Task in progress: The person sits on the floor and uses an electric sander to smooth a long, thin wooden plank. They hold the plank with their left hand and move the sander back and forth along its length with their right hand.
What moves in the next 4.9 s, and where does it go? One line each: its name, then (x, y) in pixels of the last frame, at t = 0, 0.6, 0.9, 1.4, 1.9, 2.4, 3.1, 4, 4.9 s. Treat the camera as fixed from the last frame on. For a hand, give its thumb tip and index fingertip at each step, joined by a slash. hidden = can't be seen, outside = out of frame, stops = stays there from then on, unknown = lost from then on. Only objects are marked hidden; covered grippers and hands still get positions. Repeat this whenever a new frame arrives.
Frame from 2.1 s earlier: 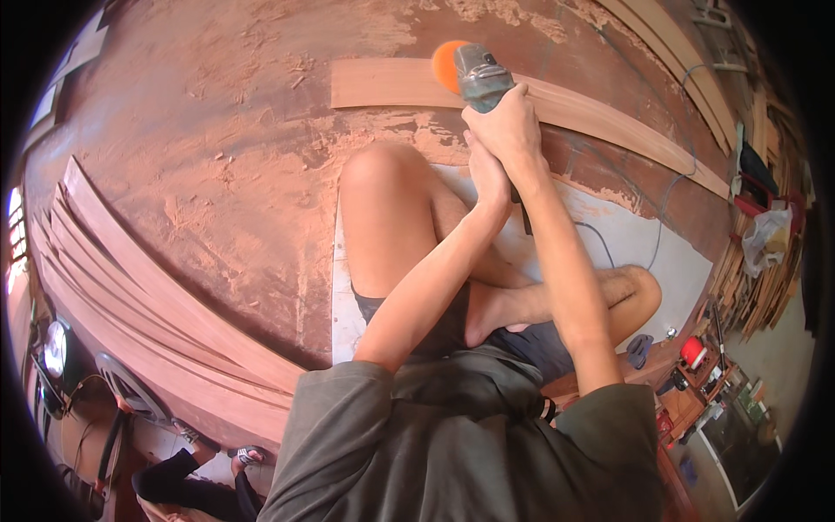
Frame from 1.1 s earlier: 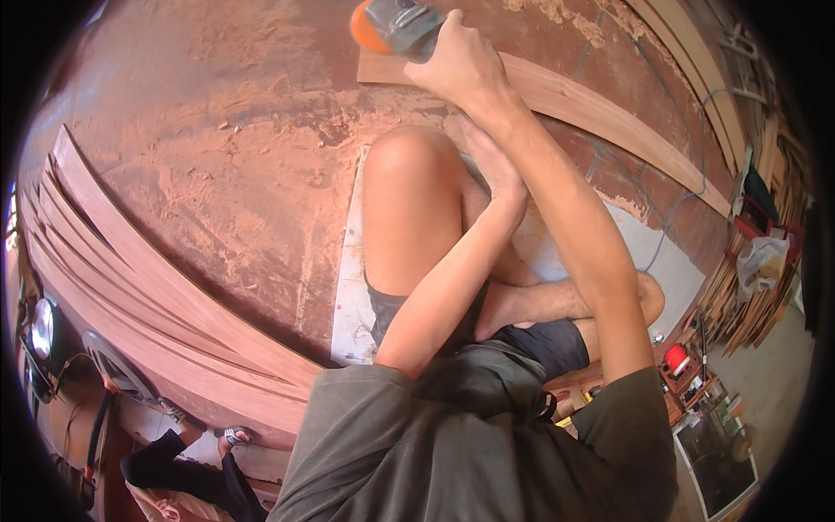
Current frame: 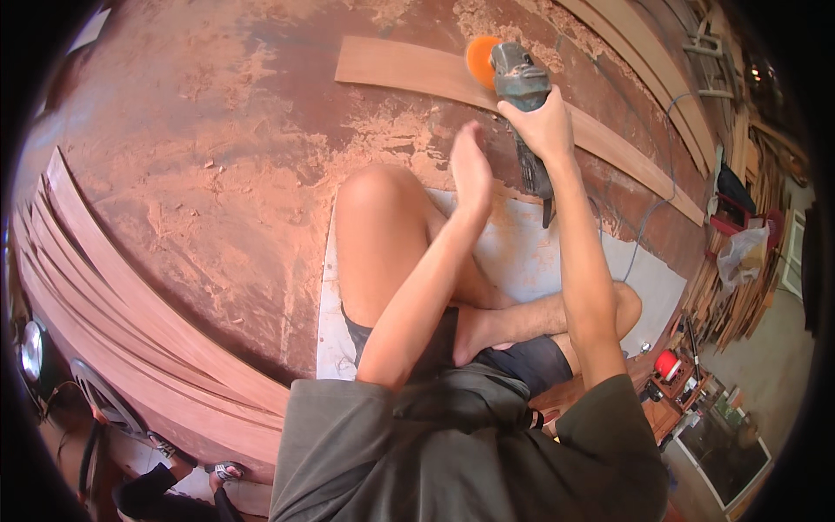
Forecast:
electric sander with orange disc: (523, 89) (431, 56) (442, 42) (420, 67) (429, 68) (431, 49) (442, 54) (548, 140) (503, 106)
left hand: (463, 128)/(476, 124) (454, 122)/(458, 117) (473, 124)/(466, 119) (491, 135)/(454, 129) (483, 128)/(463, 125) (477, 127)/(469, 127) (486, 130)/(471, 123) (537, 190)/(525, 186) (516, 163)/(502, 150)
right hand: (503, 103)/(535, 93) (421, 86)/(460, 60) (432, 76)/(470, 51) (416, 93)/(454, 64) (428, 93)/(464, 62) (425, 75)/(464, 50) (437, 80)/(475, 57) (530, 153)/(563, 156) (487, 127)/(525, 113)

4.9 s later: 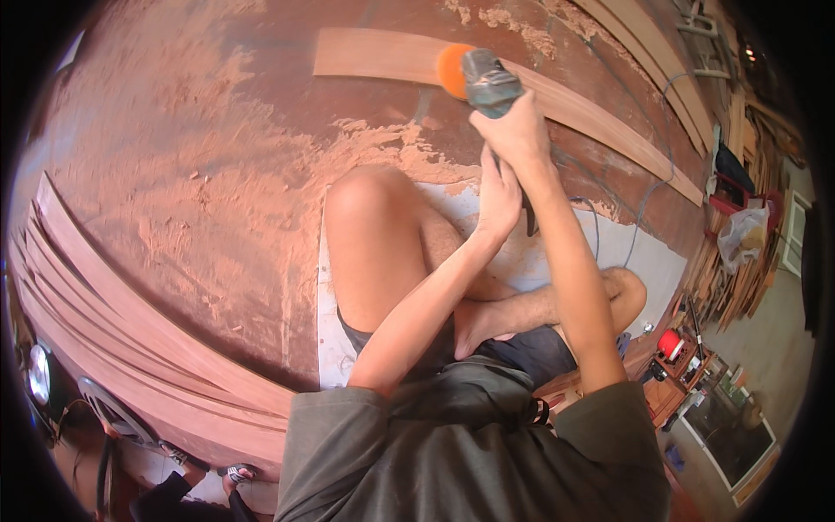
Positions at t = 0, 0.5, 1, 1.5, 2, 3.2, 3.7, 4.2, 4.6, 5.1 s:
electric sander with orange disc: (494, 93) (477, 83) (395, 39) (367, 39) (361, 56) (378, 38) (359, 73) (393, 39) (504, 92) (453, 88)
long thin wooden plank: (568, 107) (568, 107) (568, 107) (568, 107) (568, 107) (568, 107) (568, 107) (568, 107) (568, 107) (624, 123)
left hand: (510, 151)/(495, 137) (508, 154)/(474, 140) (455, 110)/(423, 106) (471, 122)/(418, 119) (473, 130)/(431, 120) (487, 145)/(446, 128) (503, 176)/(479, 158) (488, 147)/(453, 129) (326, 67)/(306, 19) (319, 79)/(320, 30)
right hand: (479, 115)/(518, 99) (462, 108)/(507, 95) (391, 69)/(432, 40) (370, 68)/(410, 34) (368, 80)/(402, 42) (382, 66)/(414, 39) (372, 88)/(398, 57) (398, 68)/(427, 39) (493, 115)/(526, 102) (450, 112)/(481, 97)

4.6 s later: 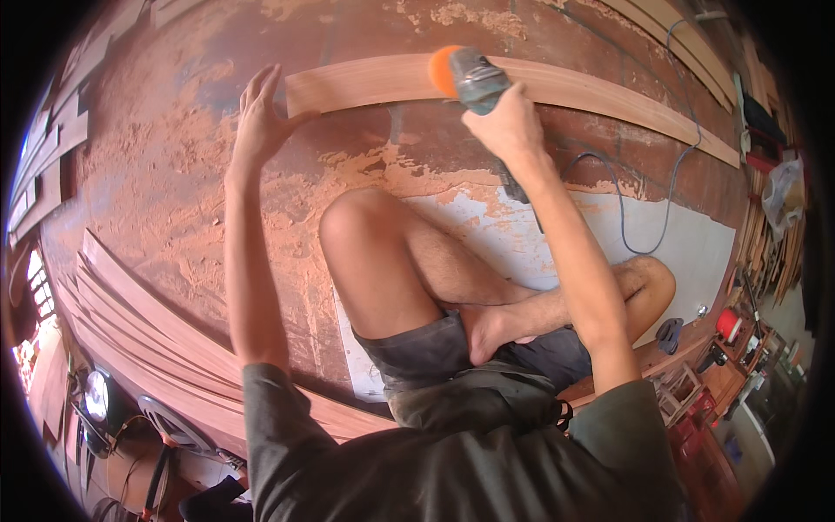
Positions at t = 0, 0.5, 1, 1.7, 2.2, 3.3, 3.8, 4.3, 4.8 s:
electric sander with orange disc: (484, 90) (429, 99) (572, 134) (495, 92) (564, 98) (523, 105) (615, 92) (610, 109) (638, 149)
long thin wooden plank: (555, 85) (563, 88) (520, 86) (574, 90) (608, 96) (593, 91) (562, 87) (559, 88) (543, 81)
left hand: (308, 108)/(279, 70) (311, 117)/(298, 74) (310, 147)/(298, 102) (311, 154)/(296, 109) (309, 150)/(298, 105) (295, 153)/(283, 106) (296, 150)/(280, 107) (292, 155)/(274, 110) (521, 111)/(512, 60)
right hand: (476, 116)/(512, 94) (431, 123)/(461, 100) (556, 149)/(592, 142) (488, 120)/(520, 102) (548, 114)/(580, 108) (523, 132)/(550, 114) (598, 102)/(612, 102) (597, 124)/(619, 121) (622, 150)/(624, 146)

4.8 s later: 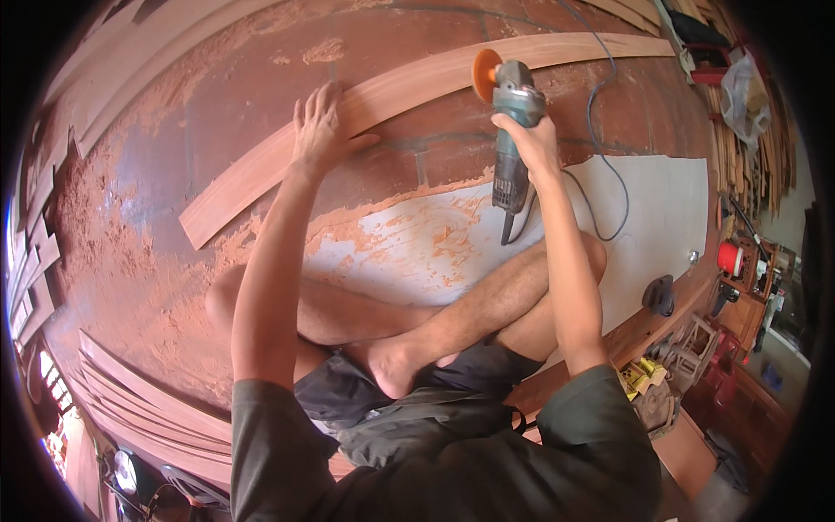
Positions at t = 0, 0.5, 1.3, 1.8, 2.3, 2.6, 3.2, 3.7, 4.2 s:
electric sander with orange disc: (518, 108) (528, 127) (472, 113) (403, 140) (406, 105) (356, 123) (378, 120) (471, 83) (486, 95)
long thin wooden plank: (417, 81) (380, 106) (351, 130) (339, 141) (344, 137) (407, 97) (423, 91) (392, 110) (387, 110)
left hand: (372, 129)/(341, 84) (298, 180)/(274, 145) (268, 216)/(250, 194) (267, 216)/(248, 181) stops
right hand: (494, 119)/(505, 113) (507, 141)/(534, 128) (455, 136)/(494, 115) (399, 165)/(435, 137) (392, 134)/(431, 107) (361, 153)/(389, 120) (382, 150)/(411, 119) (460, 109)/(496, 87) (473, 120)/(511, 98)

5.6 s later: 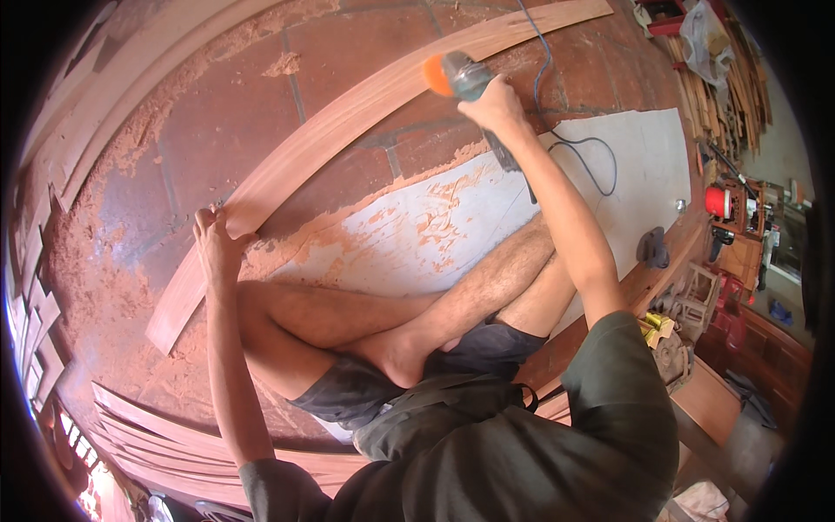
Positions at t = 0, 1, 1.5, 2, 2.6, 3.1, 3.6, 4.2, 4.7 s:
electric sander with orange disc: (474, 82) (418, 83) (468, 55) (482, 79) (406, 106) (432, 77) (443, 71) (404, 74) (362, 107)
long thin wooden plank: (352, 114) (347, 117) (355, 110) (369, 102) (346, 106) (317, 136) (313, 137) (315, 135) (306, 144)
left hand: (251, 240)/(221, 212) (250, 241)/(223, 212) (250, 241)/(223, 212) (308, 182)/(271, 138) (286, 187)/(259, 153) (234, 256)/(210, 221) stops
right hand: (464, 106)/(498, 83) (413, 109)/(445, 81) (454, 77)/(493, 61) (471, 101)/(506, 83) (409, 135)/(437, 93) (424, 103)/(454, 81) (436, 98)/(470, 70) (399, 100)/(426, 71) (373, 128)/(393, 97)

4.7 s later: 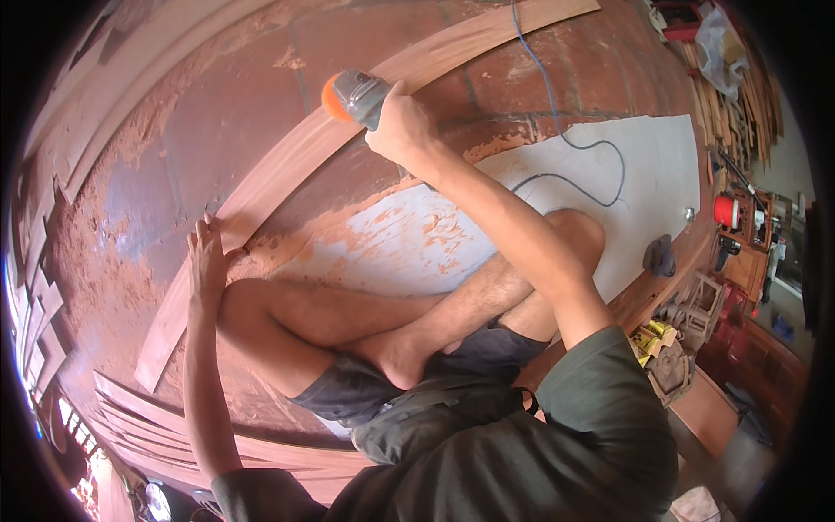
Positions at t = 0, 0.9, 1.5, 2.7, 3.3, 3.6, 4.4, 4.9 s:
electric sander with orange disc: (370, 103) (467, 60) (454, 89) (415, 105) (407, 86) (410, 78) (466, 62) (416, 111)
long thin wooden plank: (313, 138) (336, 120) (330, 127) (291, 171) (290, 171) (285, 176) (297, 164) (294, 165)
left hand: (236, 251)/(213, 215) (277, 208)/(252, 170) (324, 159)/(297, 129) (274, 221)/(249, 192) (277, 220)/(250, 191) (272, 222)/(245, 194) stops
right hand: (382, 125)/(402, 93) (457, 90)/(491, 66) (437, 107)/(454, 93) (410, 133)/(441, 104) (399, 114)/(432, 87) (405, 108)/(431, 78) (454, 87)/(489, 66) (422, 134)/(448, 102)

